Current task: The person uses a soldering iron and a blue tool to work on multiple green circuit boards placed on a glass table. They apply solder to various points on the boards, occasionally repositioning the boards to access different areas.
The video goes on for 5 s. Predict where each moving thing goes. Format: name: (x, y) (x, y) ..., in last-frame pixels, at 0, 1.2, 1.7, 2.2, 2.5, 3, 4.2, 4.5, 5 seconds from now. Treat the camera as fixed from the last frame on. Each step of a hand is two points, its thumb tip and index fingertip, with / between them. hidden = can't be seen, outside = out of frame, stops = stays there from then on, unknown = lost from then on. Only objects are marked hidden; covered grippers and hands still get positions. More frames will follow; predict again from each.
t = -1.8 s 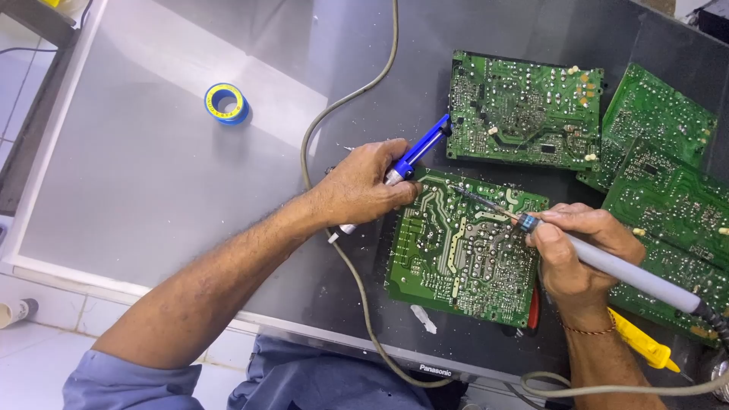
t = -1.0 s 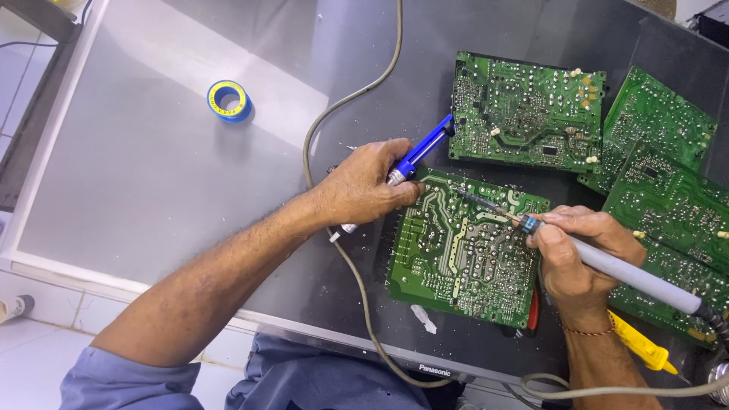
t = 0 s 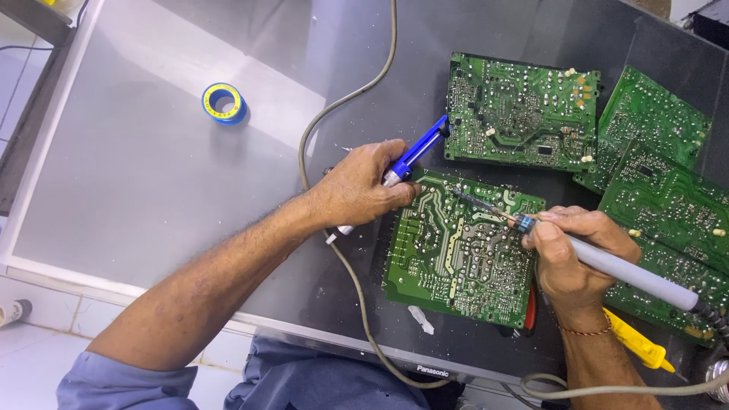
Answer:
soldering iron with grey handle: (579, 248) (581, 249) (562, 255) (569, 254) (591, 254) (610, 246) (621, 266) (614, 268) (604, 263)
blue desoldering pump: (400, 170) (399, 172) (396, 167) (391, 167) (387, 164) (385, 174) (404, 132) (398, 149) (399, 167)
left hand: (416, 187)/(394, 182) (415, 189)/(393, 182) (413, 181)/(404, 183) (399, 185)/(404, 179) (399, 181)/(405, 174) (418, 195)/(385, 185) (408, 144)/(399, 137) (434, 188)/(397, 160) (434, 216)/(393, 179)
right hand: (544, 222)/(547, 225) (550, 226)/(550, 222) (523, 232)/(532, 225) (534, 232)/(537, 225) (560, 233)/(561, 227) (577, 220)/(574, 219) (592, 248)/(592, 241) (585, 251)/(587, 242) (576, 252)/(575, 240)

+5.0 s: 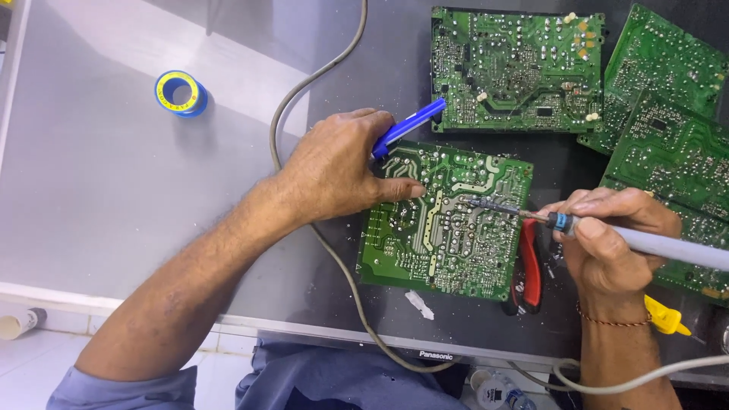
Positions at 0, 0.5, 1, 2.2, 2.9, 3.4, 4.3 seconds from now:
soldering iron with grey handle: (613, 235) (603, 238) (599, 236) (603, 223) stops
right hand: (582, 224)/(580, 210) (573, 225)/(572, 216) (566, 221)/(570, 214) (570, 209)/(569, 205) stops

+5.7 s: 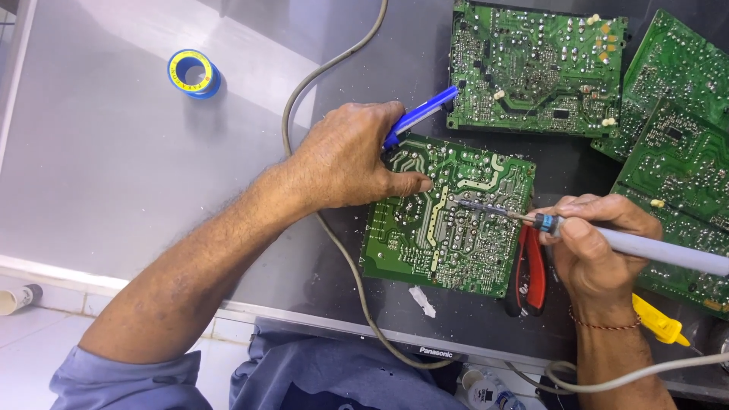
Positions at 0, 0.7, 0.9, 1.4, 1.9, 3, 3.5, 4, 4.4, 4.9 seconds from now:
soldering iron with grey handle: (601, 237) (633, 230) (631, 230) (628, 231) (628, 234) (624, 238) (624, 237) (624, 237) (625, 237) (643, 233)
right hand: (566, 221)/(565, 214) (593, 218)/(590, 211) (594, 218)/(590, 211) (591, 220)/(588, 213) (589, 224)/(589, 215) (586, 223)/(588, 217) (589, 223)/(590, 216) (591, 221)/(589, 219) (589, 220)/(589, 218) (607, 216)/(603, 214)

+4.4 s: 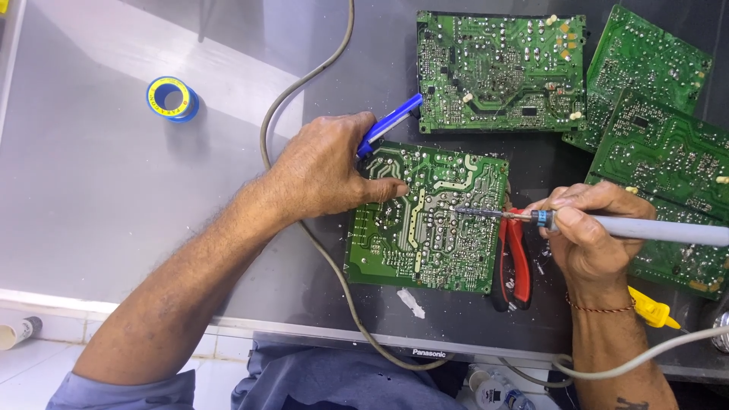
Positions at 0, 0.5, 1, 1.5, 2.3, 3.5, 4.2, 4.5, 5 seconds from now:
soldering iron with grey handle: (597, 225) (612, 220) (621, 216) (640, 214) (632, 216) (700, 246) (670, 287) (651, 294) (615, 329)
blue desoldering pump: (367, 143) (366, 144) (368, 140) (370, 141) (365, 144) (372, 80) (414, 25) (407, 29) outside
rectangular green circuit board with orange spots: (502, 73) (502, 73) (502, 73) (502, 73) (502, 73) (502, 73) (501, 83) (508, 74) (437, 5)
left hand: (406, 192)/(361, 161) (405, 192)/(360, 160) (404, 192)/(366, 161) (403, 194)/(367, 162) (395, 191)/(372, 159) (404, 106)/(382, 93) (447, 82)/(411, 35) (448, 41)/(431, 13) outside
right hand: (562, 212)/(562, 210) (578, 207)/(575, 205) (594, 200)/(589, 198) (611, 194)/(611, 196) (607, 193)/(599, 185) (661, 209)/(669, 192) (634, 288)/(639, 233) (621, 295)/(621, 243) (536, 314)/(575, 281)

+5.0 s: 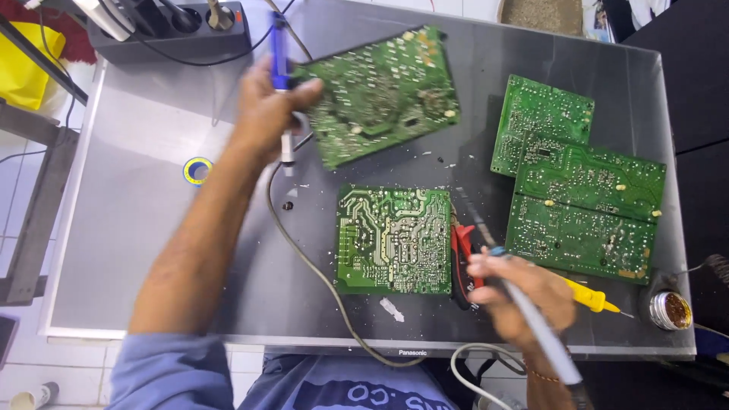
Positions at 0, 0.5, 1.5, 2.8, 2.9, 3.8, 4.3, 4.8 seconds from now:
soldering iron with grey handle: (518, 294) (415, 280) (412, 265) (521, 218) (556, 237) (543, 272) (529, 228) (520, 224)
blue desoldering pump: (281, 97) (140, 161) (125, 216) (223, 240) (233, 240) (326, 208) (323, 198) (325, 195)
square green circuit board with pale traces: (394, 240) (394, 240) (392, 235) (423, 147) stops
rectangular green circuit board with orange spots: (377, 97) (259, 143) (243, 185) (330, 254) (339, 255) (404, 239) stops
left hand: (321, 86)/(296, 72) (187, 152)/(158, 139) (166, 202)/(143, 190) (263, 243)/(252, 224) (275, 245)/(257, 222) (359, 214)/(333, 211) (355, 203)/(336, 201) (359, 205)/(347, 197)
right hand: (470, 293)/(489, 264) (379, 323)/(395, 256) (382, 297)/(398, 273) (471, 227)/(497, 218) (530, 234)/(528, 223) (523, 266)/(536, 249) (512, 214)/(516, 215) (507, 214)/(507, 210)

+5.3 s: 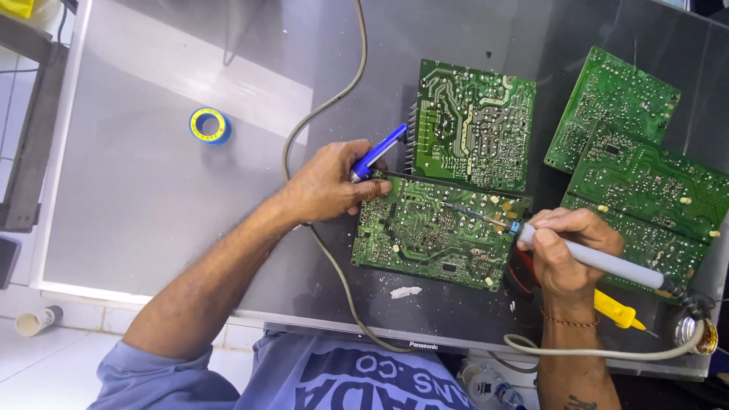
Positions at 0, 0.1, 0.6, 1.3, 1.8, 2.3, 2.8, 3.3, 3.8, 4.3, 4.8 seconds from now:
soldering iron with grey handle: (558, 244) (559, 245) (560, 247) (547, 247) stops
left hand: (392, 187)/(375, 179) (392, 188)/(376, 179) (391, 193)/(370, 184) (391, 190)/(360, 185) stops
right hand: (540, 230)/(544, 229) (541, 234)/(545, 229) (546, 232)/(548, 237) (530, 234)/(535, 233) (520, 240)/(531, 235) stops

